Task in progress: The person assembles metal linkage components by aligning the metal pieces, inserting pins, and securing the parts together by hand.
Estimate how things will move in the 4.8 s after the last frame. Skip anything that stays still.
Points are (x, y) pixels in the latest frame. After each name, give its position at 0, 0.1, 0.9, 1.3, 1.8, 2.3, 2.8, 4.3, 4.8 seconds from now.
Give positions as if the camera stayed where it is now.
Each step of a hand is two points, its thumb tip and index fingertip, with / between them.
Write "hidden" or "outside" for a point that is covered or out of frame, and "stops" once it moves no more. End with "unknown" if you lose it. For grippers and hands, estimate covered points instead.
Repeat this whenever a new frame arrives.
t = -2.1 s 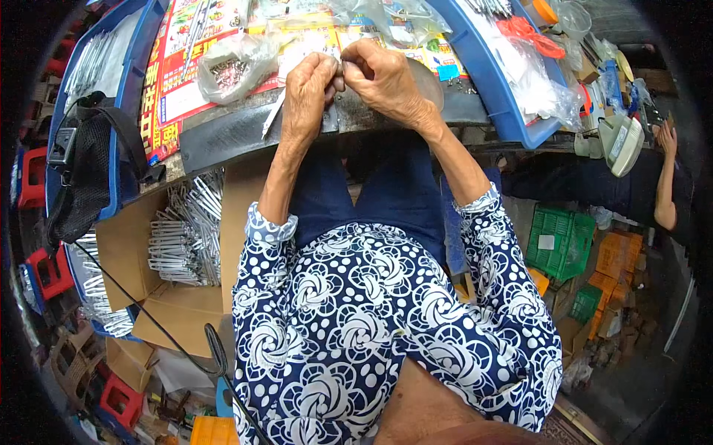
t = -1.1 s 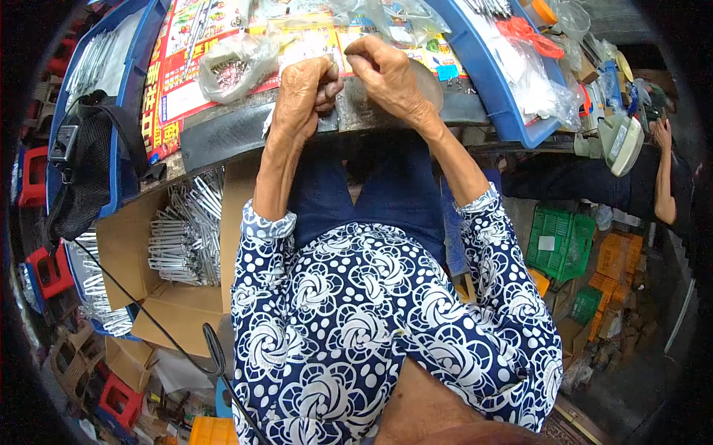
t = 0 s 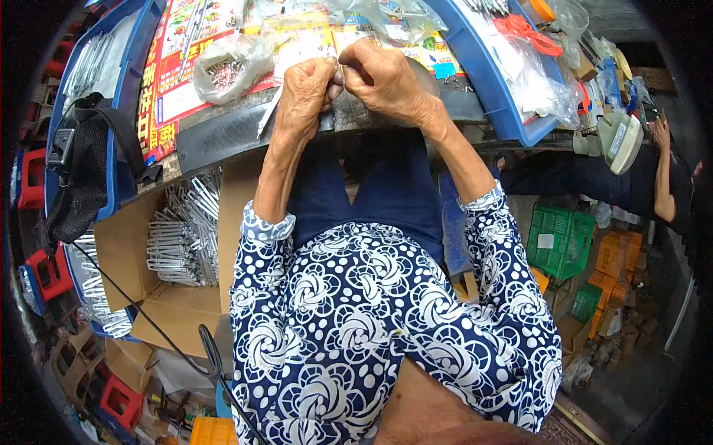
small metal pin: (340, 67) (337, 67) (341, 68) (343, 71) (349, 72) (343, 69) (349, 69) (354, 71) (355, 73)
left hand: (335, 58)/(340, 81) (332, 58)/(339, 81) (336, 61)/(343, 82) (335, 60)/(341, 82) (344, 70)/(347, 85) (336, 68)/(344, 82) (341, 71)/(343, 78) (348, 73)/(355, 87) (349, 74)/(356, 88)
right hand: (347, 65)/(349, 59) (345, 68)/(349, 60) (351, 65)/(349, 48) (356, 73)/(341, 58) (361, 66)/(348, 36) (356, 68)/(349, 65) (354, 71)/(353, 66) (363, 73)/(360, 64) (362, 76)/(360, 70)

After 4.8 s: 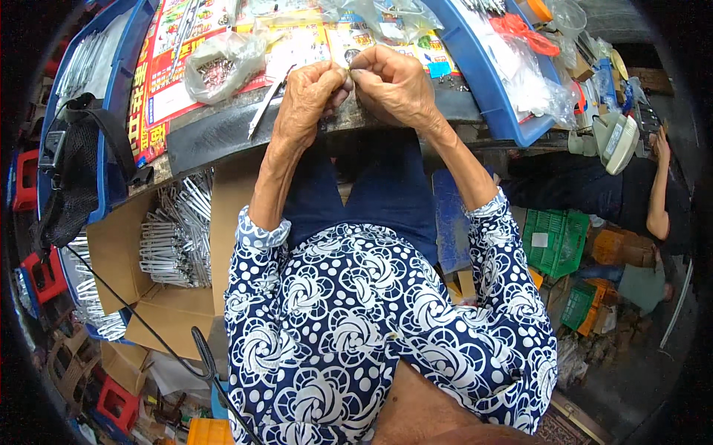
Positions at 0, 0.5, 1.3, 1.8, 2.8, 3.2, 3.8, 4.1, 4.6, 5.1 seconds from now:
small metal pin: (349, 71) (337, 72) (348, 57) (337, 68) (347, 73) (341, 69) (343, 71) (344, 71) (359, 72) (372, 77)
tiny metal washer: hidden hidden hidden hidden hidden (383, 39) (349, 72) (349, 72) (363, 74) (376, 78)
left hand: (342, 72)/(349, 87) (329, 67)/(337, 83) (342, 64)/(341, 63) (332, 66)/(338, 72) (343, 78)/(341, 76) (339, 73)/(340, 73) (336, 70)/(341, 72) (340, 72)/(344, 71) (355, 74)/(360, 75) (369, 77)/(371, 79)
right hand: (356, 74)/(354, 68) (372, 76)/(372, 70) (357, 59)/(355, 57) (348, 72)/(344, 61) (403, 24)/(409, 26) (386, 39)/(387, 42) (355, 73)/(354, 65) (356, 74)/(356, 63) (369, 76)/(371, 66) (389, 77)/(389, 69)

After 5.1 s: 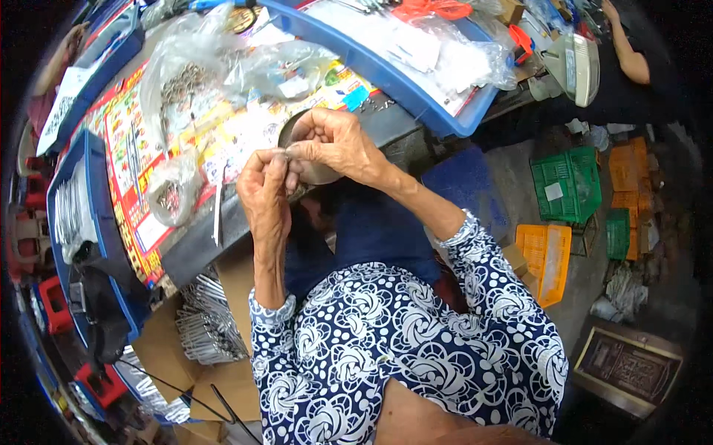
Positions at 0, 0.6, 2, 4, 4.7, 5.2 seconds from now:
flat metal linkage bar with tapered tip: hidden hidden (348, 1) (223, 156) (245, 170) (251, 167)
small metal pin: (283, 154) (266, 162) (269, 160) (247, 146) (255, 144) (248, 150)
left hand: (279, 155)/(285, 153) (258, 163)/(263, 162) (260, 162)/(266, 159) (245, 154)/(243, 148) (241, 165)/(232, 151) (249, 168)/(246, 148)
right hand: (294, 148)/(294, 137) (333, 44)/(332, 40) (344, 32)/(348, 29) (252, 150)/(252, 153) (262, 143)/(262, 145) (254, 144)/(254, 147)

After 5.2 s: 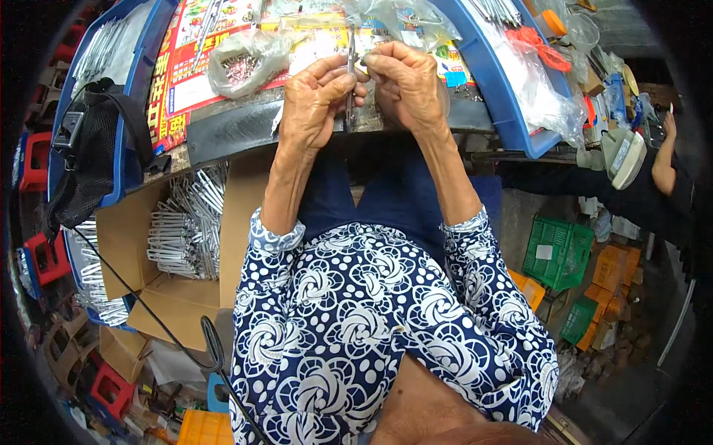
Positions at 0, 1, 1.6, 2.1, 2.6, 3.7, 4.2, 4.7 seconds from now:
left hand: (353, 76)/(353, 60) (359, 81)/(358, 62) (358, 76)/(359, 60) (359, 76)/(358, 62) (360, 75)/(360, 61) (360, 64)/(361, 70) (349, 64)/(357, 71) (338, 67)/(351, 75)

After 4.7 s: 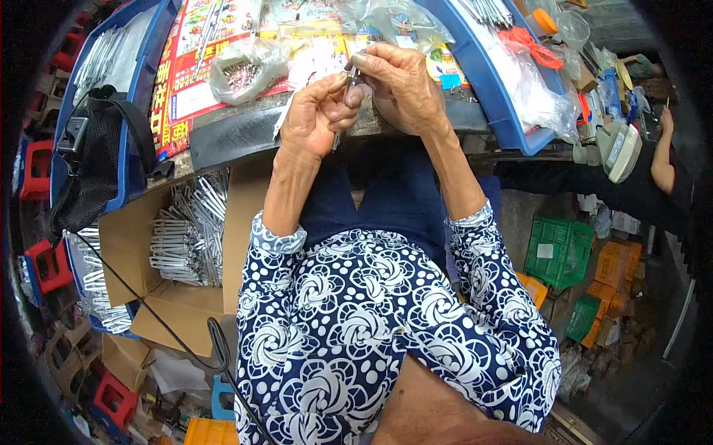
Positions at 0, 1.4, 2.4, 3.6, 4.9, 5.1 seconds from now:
flat silver linkage bar: (283, 113) (283, 113) hidden (296, 94) (311, 82) (307, 86)
flat metal linkage bar with tapered tip: (348, 91) (355, 116) (292, 103) (268, 108) (280, 97) (277, 99)
left hand: (336, 74)/(349, 81) (349, 117)/(351, 118) (278, 104)/(290, 101) (247, 91)/(257, 97) (264, 84)/(271, 81) (263, 84)/(268, 82)
right hand: (362, 59)/(361, 69) (375, 90)/(364, 92) (314, 77)/(310, 73) (316, 71)/(300, 66) (325, 77)/(316, 69) (327, 78)/(320, 69)

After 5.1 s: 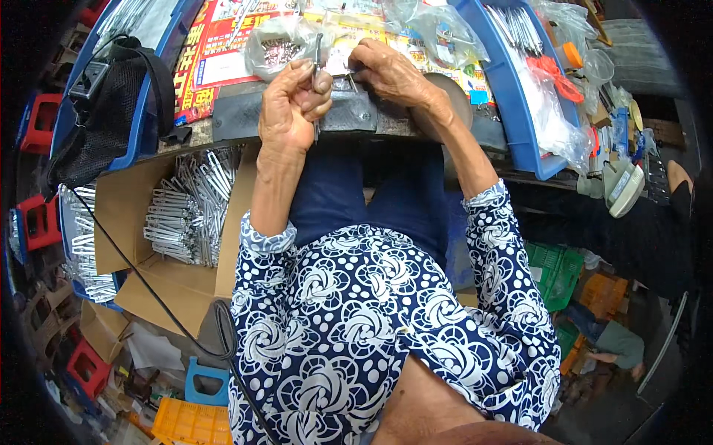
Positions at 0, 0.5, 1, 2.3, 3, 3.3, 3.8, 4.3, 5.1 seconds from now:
flat silver linkage bar: (343, 76) (354, 67) (328, 55) (356, 93) (361, 98) (360, 104) (368, 105) (388, 103) (394, 93)
flat metal linkage bar with tapered tip: (315, 82) (313, 85) (297, 88) (329, 81) (334, 80) (335, 80) (346, 80) (379, 76) (388, 72)
left hand: (303, 65)/(308, 64) (300, 70)/(304, 71) (281, 74)/(288, 76) (312, 71)/(321, 63) (322, 72)/(327, 63) (324, 71)/(325, 63) (335, 74)/(333, 66) (384, 69)/(376, 53) (385, 76)/(390, 53)
right hand: (362, 72)/(357, 62) (383, 59)/(379, 52) (327, 37)/(330, 33) (349, 73)/(360, 72) (355, 75)/(367, 73) (356, 84)/(366, 83) (363, 80)/(374, 79) (397, 60)/(399, 77) (406, 39)/(408, 54)

